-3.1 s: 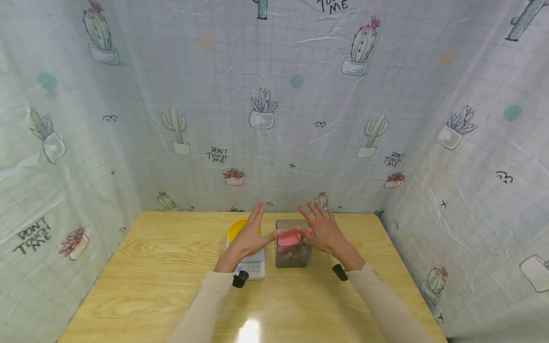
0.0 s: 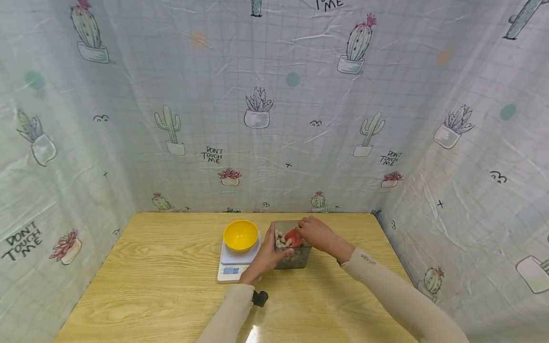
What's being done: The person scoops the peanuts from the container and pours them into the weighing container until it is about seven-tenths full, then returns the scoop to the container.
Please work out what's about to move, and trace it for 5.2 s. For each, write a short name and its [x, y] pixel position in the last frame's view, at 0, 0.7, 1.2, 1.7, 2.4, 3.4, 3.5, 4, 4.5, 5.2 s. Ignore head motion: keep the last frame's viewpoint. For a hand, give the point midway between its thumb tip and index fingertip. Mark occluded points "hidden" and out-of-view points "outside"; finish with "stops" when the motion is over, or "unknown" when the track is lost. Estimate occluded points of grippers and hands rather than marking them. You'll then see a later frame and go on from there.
pink plastic scoop: [294, 237] [293, 237] [292, 237] [290, 236] [290, 234] [298, 226] [299, 225] [288, 215] [268, 214] [253, 226]
scoopful of peanuts: hidden hidden hidden [284, 238] [284, 234] [294, 226] [294, 225] [282, 215] [261, 214] [249, 227]
left hand: [281, 235] [281, 235] [282, 236] [282, 234] [281, 235] [280, 234] [280, 233] [263, 221] [234, 225] [232, 238]
right hand: [300, 235] [300, 236] [298, 237] [294, 236] [297, 233] [307, 228] [308, 227] [297, 217] [276, 215] [261, 224]

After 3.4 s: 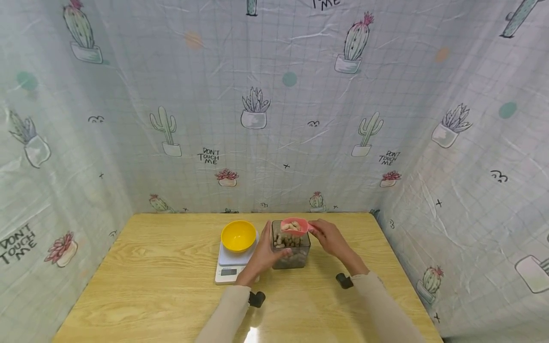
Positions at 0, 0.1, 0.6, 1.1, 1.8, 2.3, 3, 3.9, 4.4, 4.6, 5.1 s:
pink plastic scoop: [296, 227] [297, 225] [286, 216] [266, 214] [251, 227] [250, 228] [259, 220] [295, 221] [297, 230] stops
scoopful of peanuts: [292, 227] [292, 225] [280, 216] [259, 214] [247, 228] [239, 237] [236, 243] stops
left hand: [278, 235] [278, 234] [260, 221] [231, 226] [230, 238] [230, 238] [226, 230] [277, 233] [280, 236] stops
right hand: [305, 229] [306, 227] [295, 218] [273, 216] [259, 225] [256, 224] [267, 219] [305, 222] [306, 231] stops

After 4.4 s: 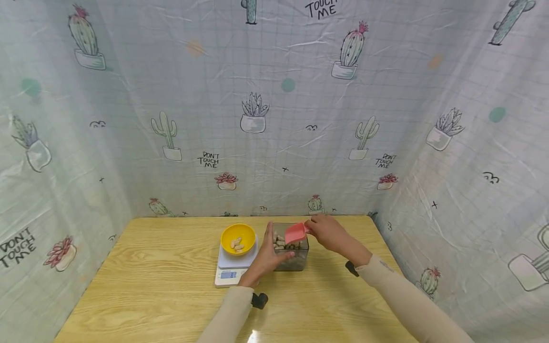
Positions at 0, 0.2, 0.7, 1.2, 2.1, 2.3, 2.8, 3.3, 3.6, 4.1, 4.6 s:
pink plastic scoop: [297, 232] [297, 234] [299, 233] [298, 237] [299, 236] [297, 236] [296, 241] [293, 240] stops
right hand: [305, 232] [304, 233] [305, 229] [303, 232] [303, 232] [303, 232] [302, 237] [298, 238] [296, 239] [294, 238] [300, 236]

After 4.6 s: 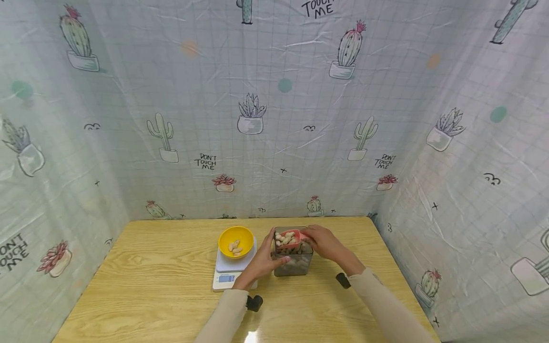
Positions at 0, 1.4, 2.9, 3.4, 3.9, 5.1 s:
pink plastic scoop: [290, 239] [286, 223] [249, 233] [246, 231] [251, 224] [295, 223]
scoopful of peanuts: [286, 238] [282, 223] [246, 234] [234, 244] hidden hidden
left hand: [280, 242] [257, 227] [228, 244] [228, 244] [227, 243] [267, 230]
right hand: [299, 238] [296, 225] [255, 233] [251, 228] [258, 224] [304, 226]

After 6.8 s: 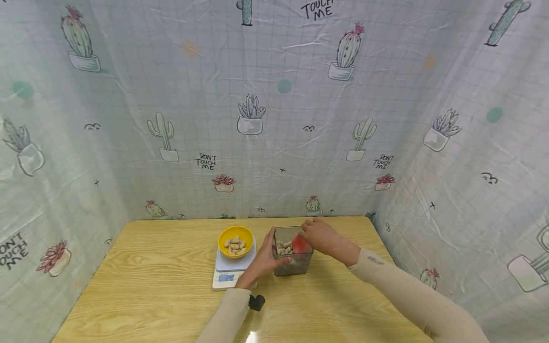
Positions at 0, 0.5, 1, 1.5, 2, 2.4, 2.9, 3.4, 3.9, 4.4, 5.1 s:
pink plastic scoop: [300, 243] [299, 244] [298, 245] [293, 245] [291, 246] [289, 246] [289, 245] [291, 242] [294, 238] [297, 234] [287, 221]
scoopful of peanuts: hidden hidden hidden hidden hidden [283, 248] [283, 245] [285, 242] [288, 238] [292, 234] [281, 221]
right hand: [305, 240] [304, 241] [303, 245] [298, 246] [296, 247] [293, 246] [297, 244] [300, 241] [302, 240] [306, 236] [295, 223]

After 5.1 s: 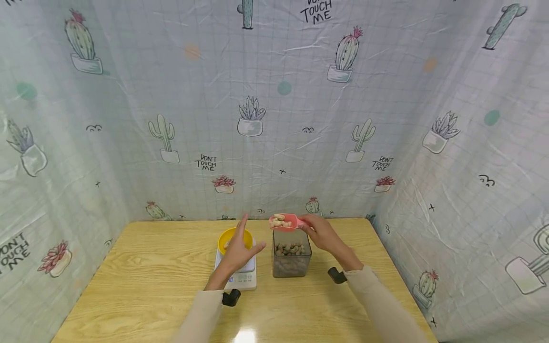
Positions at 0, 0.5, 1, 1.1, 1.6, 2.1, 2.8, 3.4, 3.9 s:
pink plastic scoop: [287, 222] [267, 222] [252, 230] [251, 230] [248, 234] [252, 226] [271, 220] [290, 224] [296, 236]
scoopful of peanuts: [280, 222] [261, 221] [247, 230] [246, 231] [242, 238] [237, 244] hidden hidden hidden
left hand: [254, 228] [232, 230] [227, 242] [227, 243] unknown
right hand: [294, 224] [275, 224] [260, 230] [258, 230] [253, 232] [257, 223] [279, 222] [300, 226] [306, 236]

